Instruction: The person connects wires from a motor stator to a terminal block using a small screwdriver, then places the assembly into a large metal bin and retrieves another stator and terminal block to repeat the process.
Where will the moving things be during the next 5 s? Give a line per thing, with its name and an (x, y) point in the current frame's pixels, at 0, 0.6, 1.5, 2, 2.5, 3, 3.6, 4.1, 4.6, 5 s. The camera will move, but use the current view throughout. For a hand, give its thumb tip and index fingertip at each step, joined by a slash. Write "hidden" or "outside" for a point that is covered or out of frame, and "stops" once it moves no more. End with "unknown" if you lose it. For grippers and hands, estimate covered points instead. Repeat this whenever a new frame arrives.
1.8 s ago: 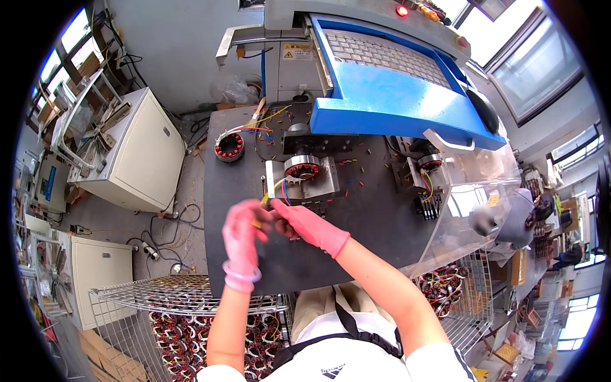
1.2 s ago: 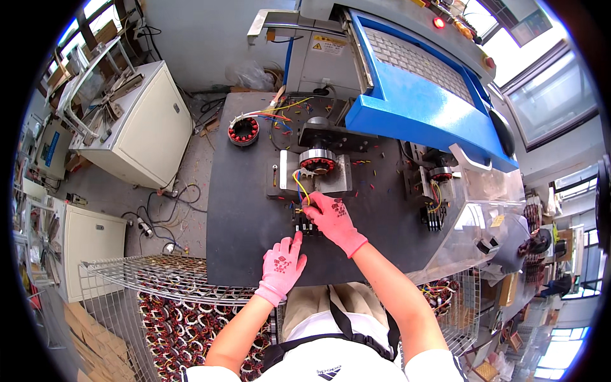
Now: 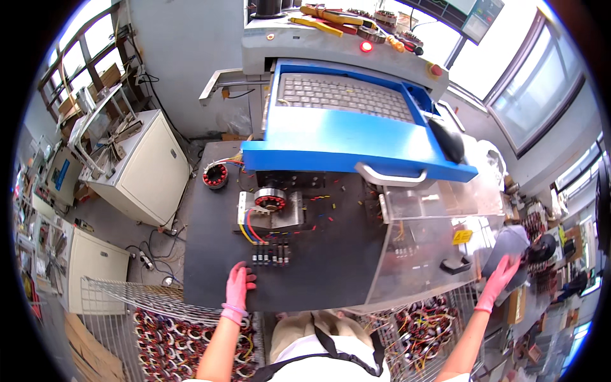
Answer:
clear plastic safety cover: (439, 244) (347, 247) (250, 240) stops
red motor stator with wires: (408, 200) (408, 200) (408, 200) (410, 200) (389, 343) outside outside (174, 374) (178, 371) (174, 376)
left hand: (246, 267)/(247, 261) (347, 342)/(338, 335) (400, 276)/(397, 262) (406, 273)/(403, 257) (364, 340)/(384, 321) outside outside outside outside outside
right hand: (503, 258)/(510, 252) (410, 301)/(404, 297) (396, 241)/(402, 224) (405, 210)/(405, 192) (391, 298)/(377, 297) outside outside (187, 377)/(183, 374) (188, 373)/(185, 371) (190, 379)/(185, 376)

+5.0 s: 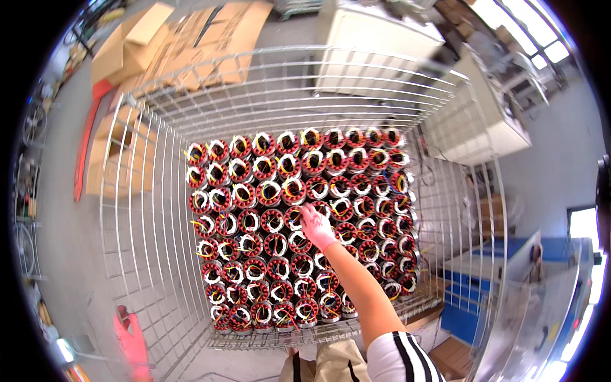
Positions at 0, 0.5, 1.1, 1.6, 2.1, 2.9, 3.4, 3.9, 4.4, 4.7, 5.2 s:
red motor stator with wires: hidden hidden hidden outside outside outside outside outside (507, 366) stops
left hand: (131, 318)/(121, 309) (156, 295)/(129, 281) outside outside outside outside (454, 367)/(451, 363) outside (505, 366)/(505, 363) stops
right hand: (301, 221)/(303, 211) outside/(390, 381) outside outside outside outside outside outside (504, 369)/(510, 365) (506, 368)/(512, 365) (501, 367)/(497, 368)

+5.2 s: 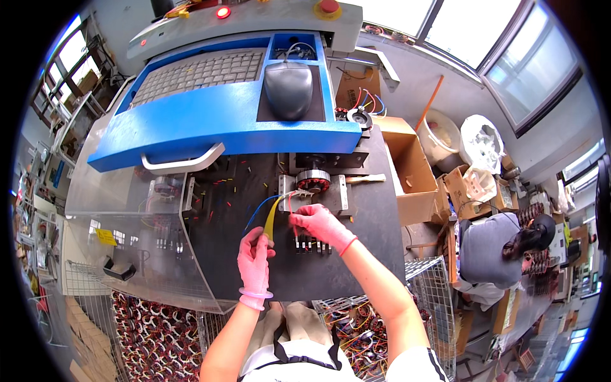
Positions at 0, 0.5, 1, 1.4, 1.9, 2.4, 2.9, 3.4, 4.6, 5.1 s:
left hand: (264, 241)/(262, 232) (310, 274)/(308, 250) (308, 271)/(305, 253) (252, 213)/(258, 202) (306, 275)/(301, 252) (302, 274)/(302, 253) (304, 273)/(302, 253) (288, 270)/(284, 261) (302, 276)/(298, 252) (300, 294)/(296, 274)
right hand: (290, 218)/(293, 226) (310, 221)/(313, 220) (306, 223)/(310, 218) (284, 206)/(277, 223) (306, 224)/(307, 222) (304, 225)/(305, 221) (301, 225)/(304, 222) (261, 218)/(264, 222) (304, 232)/(307, 228) (292, 240)/(297, 230)

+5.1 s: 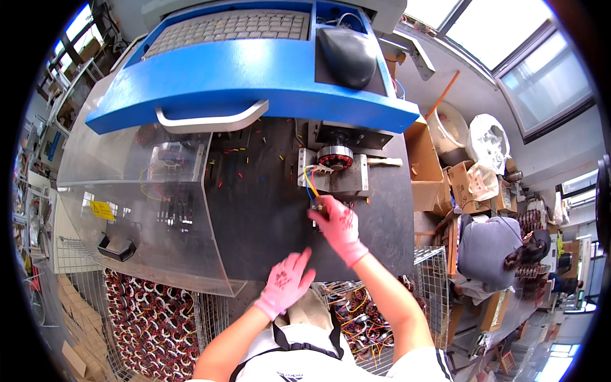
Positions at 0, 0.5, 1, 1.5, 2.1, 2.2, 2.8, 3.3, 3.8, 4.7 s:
clear plastic safety cover: (138, 210) (174, 207) (342, 197) (354, 223) stops
red motor stator with wires: (169, 155) (169, 155) (169, 155) (169, 155) (178, 152) (176, 157) (197, 239) (153, 344) outside outside
left hand: (312, 274)/(309, 252) (258, 315)/(257, 305) (180, 258)/(166, 242) (181, 240)/(175, 221) (186, 238)/(179, 218) (180, 234)/(174, 216) (192, 241)/(195, 229) (157, 353)/(150, 320) outside/(164, 380) outside/(161, 370)
right hand: (309, 216)/(315, 207) (267, 293)/(262, 285) (439, 266)/(437, 257) (178, 247)/(179, 212) (184, 148)/(181, 137) (184, 150)/(182, 139) (192, 234)/(203, 205) (158, 315)/(151, 299) (133, 372)/(132, 366) (169, 381)/(167, 373)

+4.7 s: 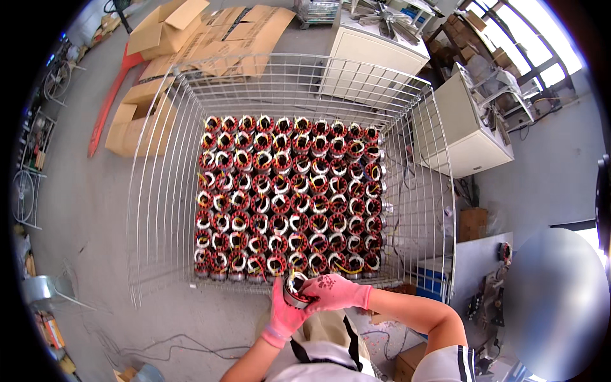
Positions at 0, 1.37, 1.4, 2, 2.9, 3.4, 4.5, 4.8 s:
red motor stator with wires: (299, 290) (313, 160) (313, 160) hidden hidden hidden hidden hidden
red motor stator with wires: hidden hidden hidden hidden outside outside outside (461, 356)
left hand: (275, 282)/(306, 279) (283, 303)/(295, 299) (286, 303)/(297, 300) (356, 370)/(361, 359) outside/(379, 374) outside (464, 368)/(457, 365) (485, 317)/(478, 319)
right hand: (309, 309)/(310, 295) (328, 241)/(330, 236) (334, 256)/(336, 251) outside outside outside outside (464, 356)/(462, 351)

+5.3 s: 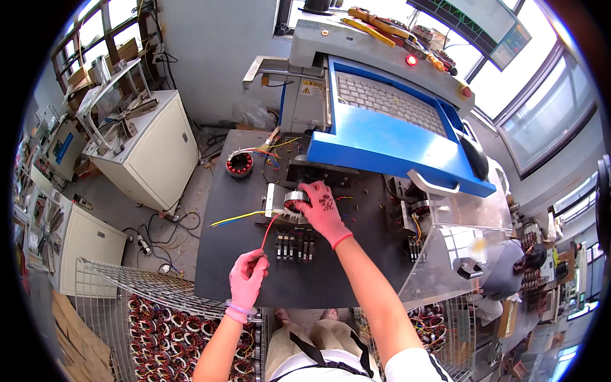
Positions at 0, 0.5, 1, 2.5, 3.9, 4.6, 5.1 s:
left hand: (263, 261)/(261, 253) (277, 255)/(272, 243) (290, 280)/(288, 259) (286, 277)/(288, 257) (280, 272)/(273, 253) (277, 278)/(276, 259) (259, 261)/(255, 250)
right hand: (298, 205)/(303, 186) (283, 224)/(283, 227) (293, 230)/(294, 229) (288, 230)/(291, 229) (284, 228)/(284, 229) (279, 234)/(284, 230) (294, 267)/(290, 259)

